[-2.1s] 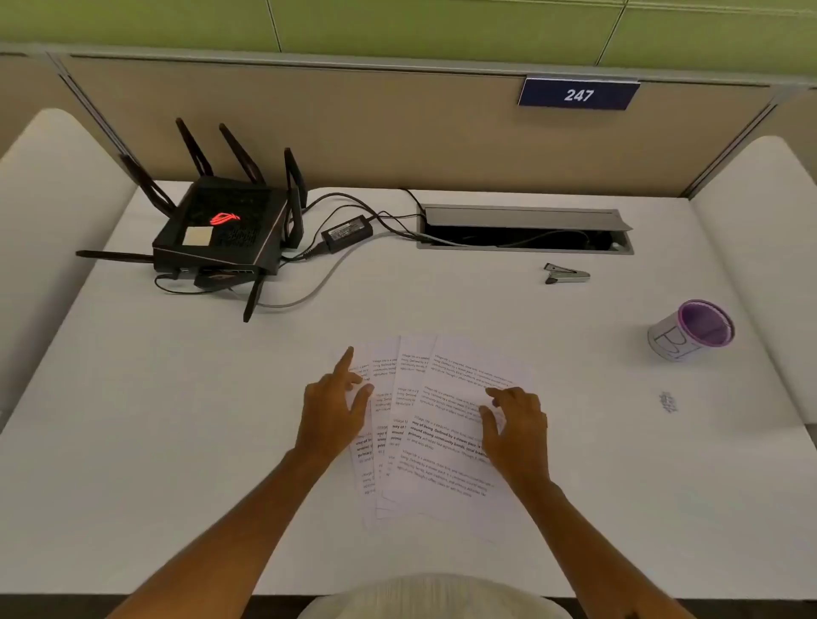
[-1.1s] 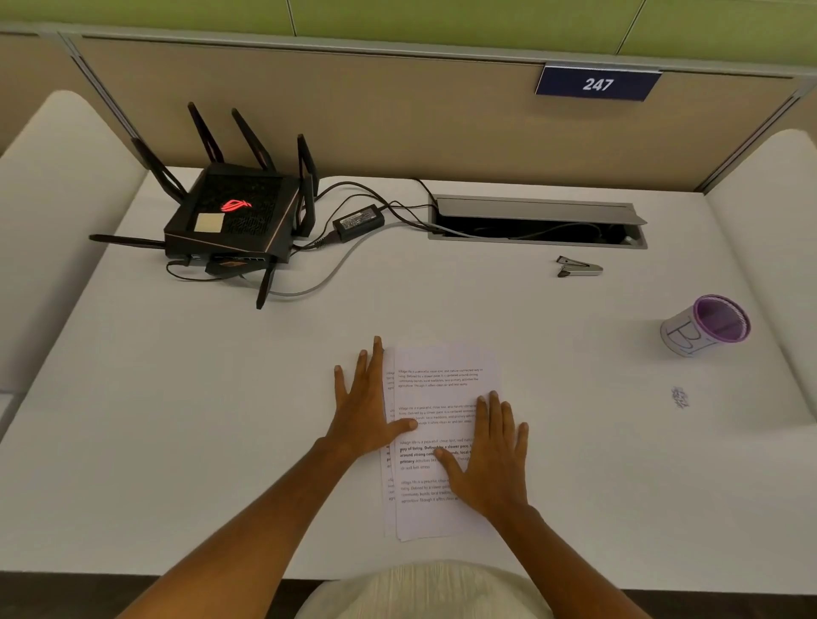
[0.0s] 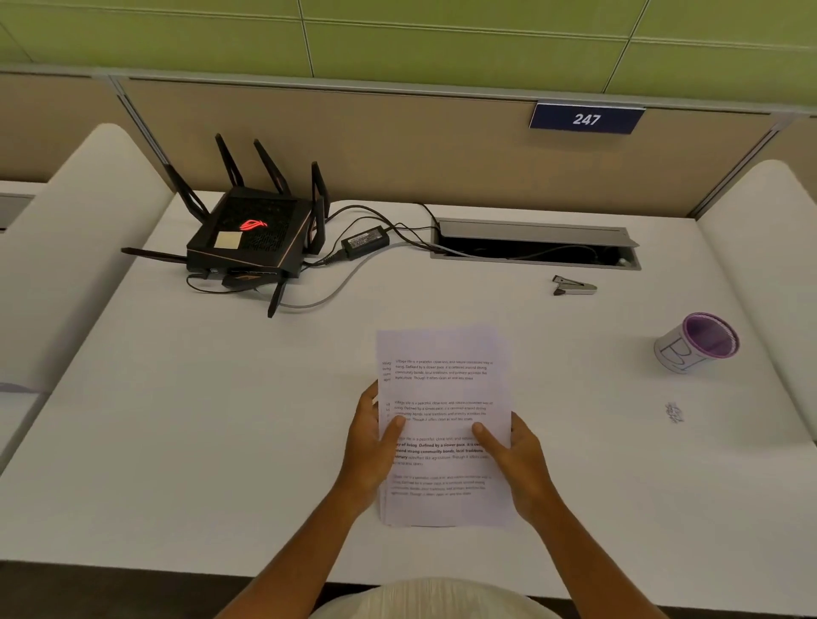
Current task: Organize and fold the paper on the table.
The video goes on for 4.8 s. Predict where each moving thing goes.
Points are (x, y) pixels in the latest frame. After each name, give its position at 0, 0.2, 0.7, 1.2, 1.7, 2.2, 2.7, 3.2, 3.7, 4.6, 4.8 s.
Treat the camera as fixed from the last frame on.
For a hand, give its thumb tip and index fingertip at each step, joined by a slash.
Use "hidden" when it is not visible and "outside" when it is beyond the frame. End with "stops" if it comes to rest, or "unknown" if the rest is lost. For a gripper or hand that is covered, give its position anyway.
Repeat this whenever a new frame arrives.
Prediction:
stack of printed paper sheets: (446, 426) (444, 430) (455, 370) (449, 379) (412, 377) (396, 377) (431, 389) (433, 391) (434, 413) (432, 395) (430, 384)
left hand: (406, 415)/(386, 383) (409, 413)/(396, 387) (405, 379)/(391, 352) (411, 384)/(386, 356) (380, 388)/(373, 379) (376, 402)/(359, 382) (362, 397)/(347, 378) (372, 400)/(359, 388) (365, 404)/(360, 398) (369, 426)/(359, 408) (386, 388)/(377, 372)
right hand: (474, 425)/(486, 410) (474, 424)/(479, 410) (482, 396)/(502, 369) (476, 401)/(489, 377) (484, 410)/(479, 401) (463, 423)/(466, 404) (507, 396)/(506, 381) (497, 400)/(499, 390) (506, 385)/(502, 375) (473, 392)/(470, 371) (475, 384)/(469, 364)

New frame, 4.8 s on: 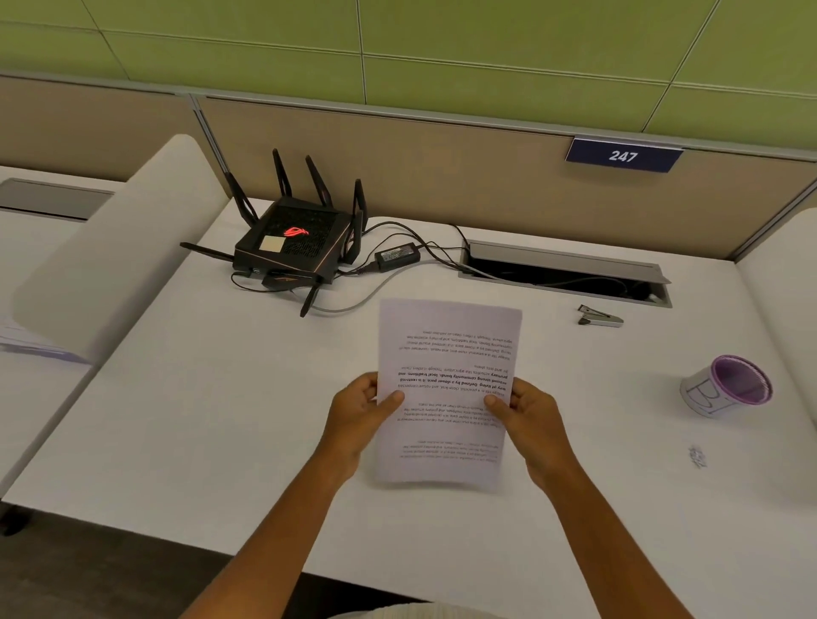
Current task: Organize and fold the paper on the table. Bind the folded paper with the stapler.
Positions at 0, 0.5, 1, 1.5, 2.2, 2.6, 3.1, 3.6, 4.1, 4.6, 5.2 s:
stack of printed paper sheets: (446, 393) (456, 386) (451, 390) (425, 391) (442, 399) (451, 405) (447, 423) (458, 448) (447, 464) (447, 445) (458, 415)
left hand: (403, 392)/(395, 377) (421, 390)/(411, 369) (417, 393)/(413, 382) (400, 407)/(391, 388) (380, 396)/(370, 382) (394, 417)/(382, 400) (392, 432)/(382, 420) (382, 446)/(380, 427) (428, 380)/(435, 381) (423, 368)/(430, 368) (433, 359)/(439, 362)
right hand: (489, 399)/(485, 379) (491, 405)/(490, 389) (492, 399)/(489, 384) (482, 427)/(486, 406) (509, 397)/(509, 384) (500, 420)/(507, 409) (513, 410)/(516, 398) (496, 391)/(493, 385) (465, 396)/(462, 391) (512, 356)/(517, 353) (582, 330)/(592, 304)

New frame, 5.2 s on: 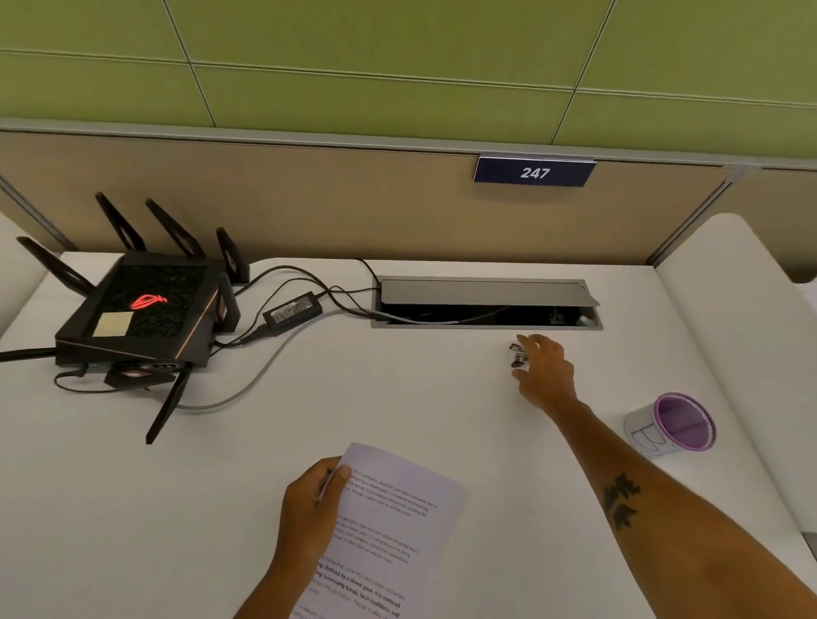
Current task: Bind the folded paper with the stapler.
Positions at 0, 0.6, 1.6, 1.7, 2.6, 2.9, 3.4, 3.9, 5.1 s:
stack of printed paper sheets: (380, 539) (371, 551) outside outside outside outside outside outside outside
small metal stapler: (526, 356) (482, 379) (343, 524) (340, 530) (317, 542) (317, 540) (308, 549) (308, 549) (297, 615)
left hand: (341, 465)/(351, 466) (343, 467)/(352, 467) (323, 516)/(332, 520) (320, 517)/(329, 521) (308, 521)/(318, 522) (303, 537)/(318, 504) (306, 533)/(313, 537) (312, 543)/(319, 516) (263, 561)/(280, 512)
right hand: (516, 374)/(523, 342) (471, 388)/(473, 370) (345, 525)/(334, 490) (340, 530)/(330, 494) (320, 536)/(317, 509) (320, 529)/(319, 513) (312, 535)/(313, 522) (317, 530)/(312, 514) (283, 558)/(291, 540)

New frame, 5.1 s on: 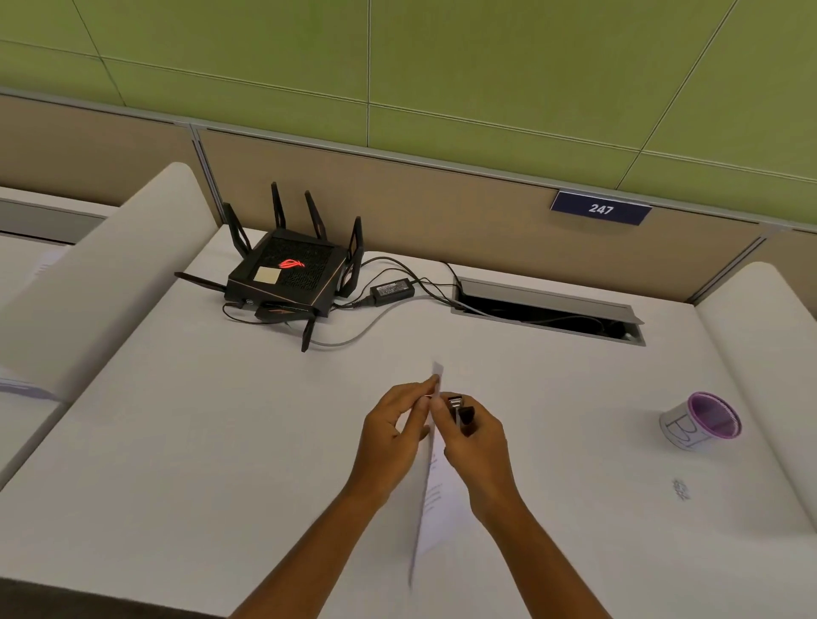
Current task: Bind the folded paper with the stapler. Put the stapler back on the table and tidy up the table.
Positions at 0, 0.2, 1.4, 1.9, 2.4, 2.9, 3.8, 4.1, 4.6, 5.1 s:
stack of printed paper sheets: (437, 485) (442, 458) (420, 436) (420, 411) (435, 385) (420, 364) stops
small metal stapler: (461, 412) (466, 418) (482, 431) (512, 434) (511, 397) (479, 372) (488, 367) (526, 363) (572, 347) (570, 342)
left hand: (424, 398)/(432, 377) (432, 412)/(437, 379) (384, 422)/(390, 391) (388, 388)/(388, 361) (399, 397)/(393, 377) (388, 362)/(387, 343) (387, 367)/(372, 343) (398, 382)/(385, 350) (423, 421)/(409, 386) (425, 431)/(413, 395)
right hand: (438, 397)/(437, 395) (437, 404)/(435, 406) (438, 415)/(443, 402) (479, 427)/(478, 425) (486, 391)/(488, 390) (455, 372)/(462, 375) (473, 365)/(481, 363) (514, 370)/(520, 360) (569, 360)/(567, 346) (573, 354)/(567, 337)

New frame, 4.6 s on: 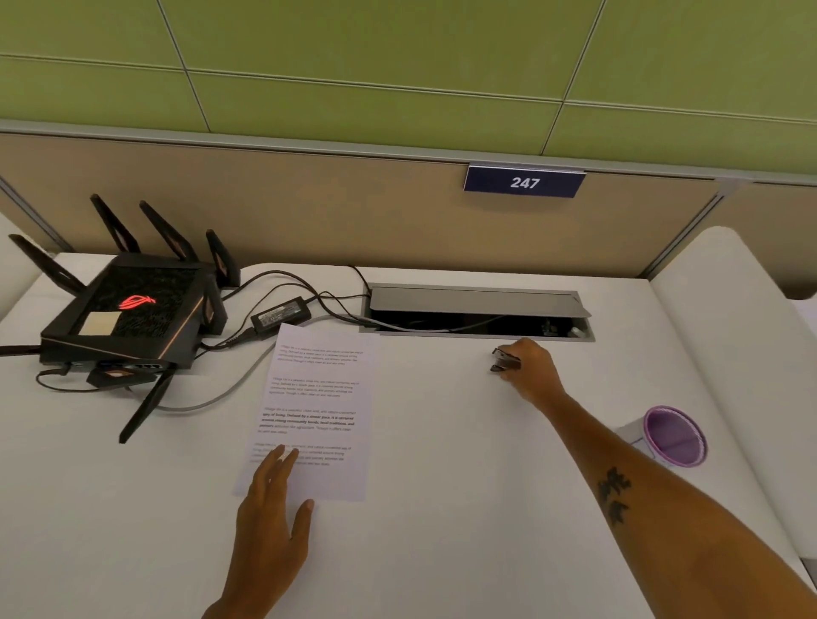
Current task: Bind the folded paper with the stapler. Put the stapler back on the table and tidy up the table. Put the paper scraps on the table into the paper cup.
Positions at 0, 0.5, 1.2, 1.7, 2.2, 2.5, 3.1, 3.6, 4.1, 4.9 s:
bunch of paper scraps: (641, 530) (641, 530) (641, 530) (641, 530) (641, 530) (641, 530) (638, 522) (638, 534) (665, 527) (678, 436)
left hand: (309, 503)/(291, 455) (314, 517)/(298, 467) (365, 524)/(327, 465) (463, 576)/(432, 500) outside/(510, 530) outside/(507, 528) (543, 616)/(511, 527) outside/(510, 527) outside/(510, 527) (550, 613)/(513, 525)
right hand: (504, 377)/(501, 358) (510, 365)/(503, 345) (502, 441)/(528, 400) (556, 536)/(584, 491) (652, 589)/(694, 558) (636, 566)/(685, 548) (644, 554)/(629, 519) (663, 565)/(644, 547) (671, 530)/(673, 520) (695, 435)/(687, 427)

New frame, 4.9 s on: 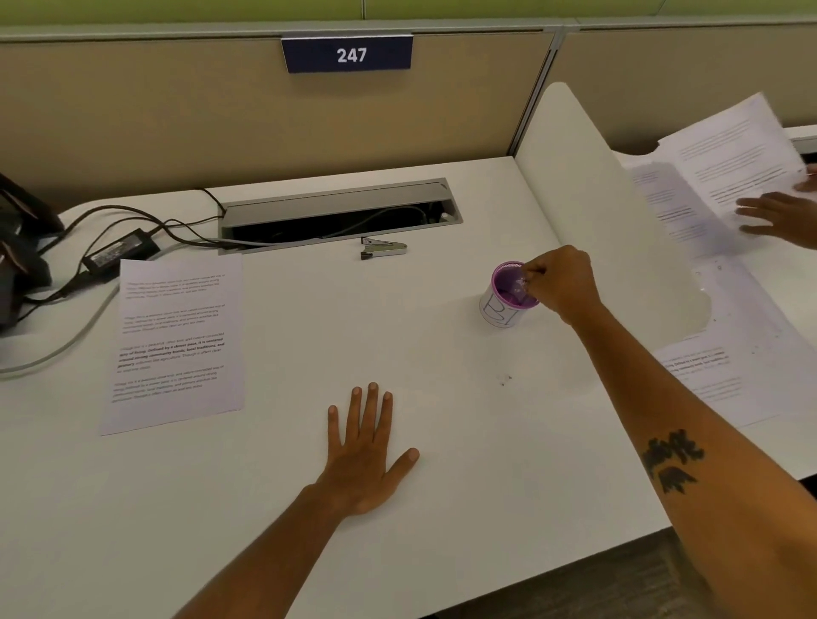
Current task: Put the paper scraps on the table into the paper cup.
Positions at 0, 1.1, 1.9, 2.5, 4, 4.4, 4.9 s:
bunch of paper scraps: (521, 283) (511, 297) stops
few tiny paper scraps: (506, 379) (506, 379) (506, 379) (506, 379) (523, 312) (520, 280) hidden
right hand: (532, 278)/(527, 274) (541, 282)/(535, 275) (487, 406)/(513, 368) (500, 391)/(519, 364) (526, 317)/(527, 322) (529, 282)/(529, 282) (537, 296)/(536, 291)

